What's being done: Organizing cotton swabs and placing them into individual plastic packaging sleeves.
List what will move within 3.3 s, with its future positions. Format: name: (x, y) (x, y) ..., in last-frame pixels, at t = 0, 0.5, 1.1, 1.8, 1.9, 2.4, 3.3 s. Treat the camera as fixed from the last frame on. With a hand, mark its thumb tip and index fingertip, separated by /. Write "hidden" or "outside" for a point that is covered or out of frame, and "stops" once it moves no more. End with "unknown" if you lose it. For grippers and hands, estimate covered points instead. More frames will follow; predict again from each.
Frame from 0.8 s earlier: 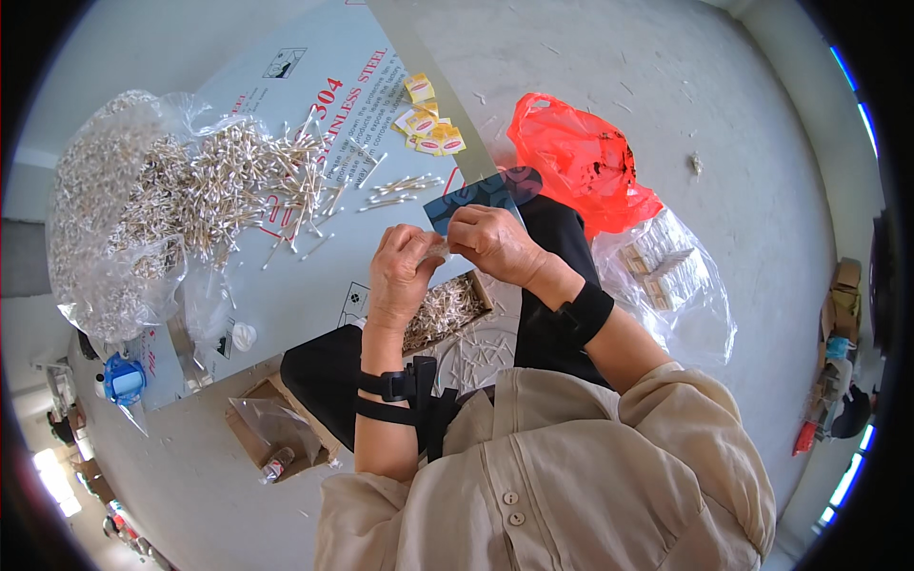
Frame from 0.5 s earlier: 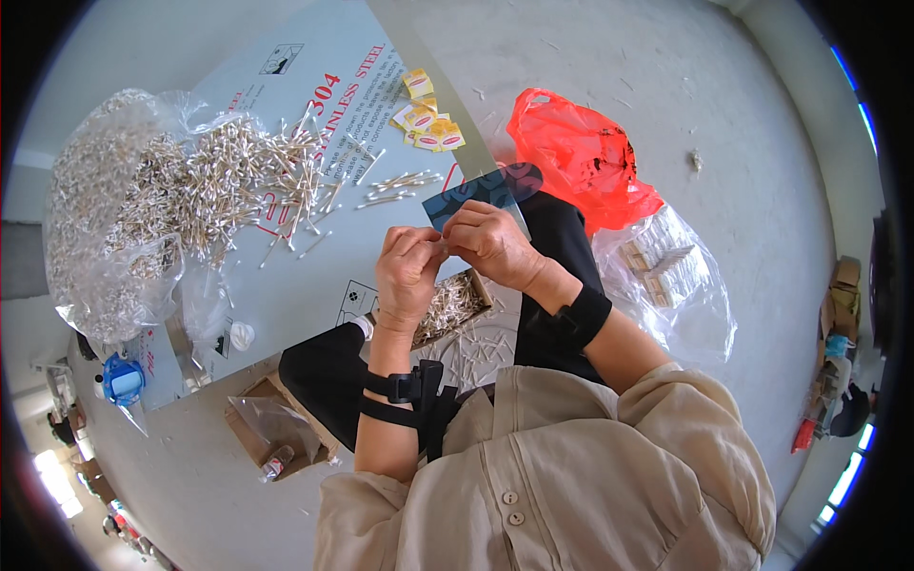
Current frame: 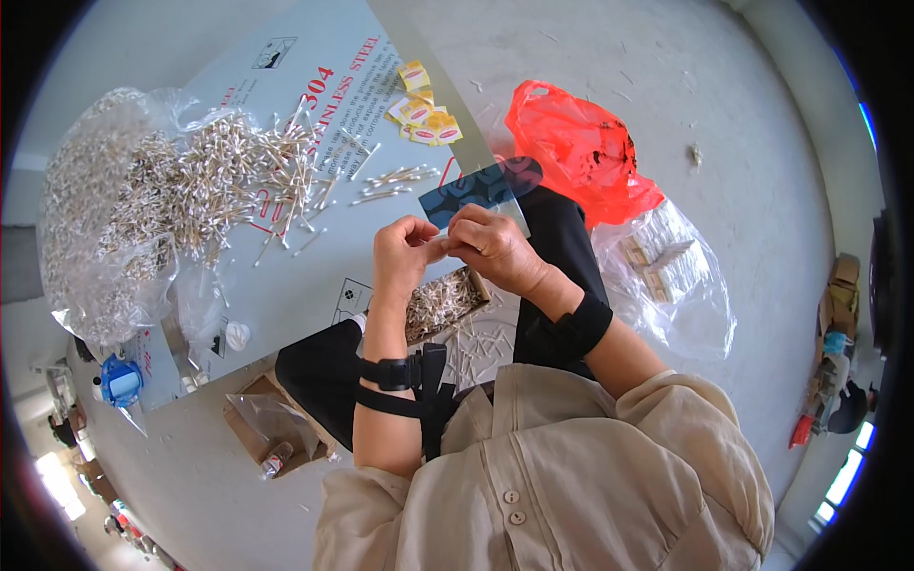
clear plastic sleeve of cotton swabs: (441, 246) (436, 249) (434, 249) (432, 242) (434, 243) (438, 248) (453, 271)
left hand: (449, 240)/(435, 233) (432, 245)/(423, 243) (417, 252)/(409, 253) (412, 251)/(410, 254) (416, 248)/(414, 251) (415, 245)/(416, 249) (426, 263)/(426, 256)
right hand: (453, 251)/(459, 242) (453, 251)/(459, 243) (455, 247)/(461, 240) (449, 256)/(447, 241) (446, 258)/(433, 228) (437, 273)/(423, 241) (435, 300)/(422, 258)

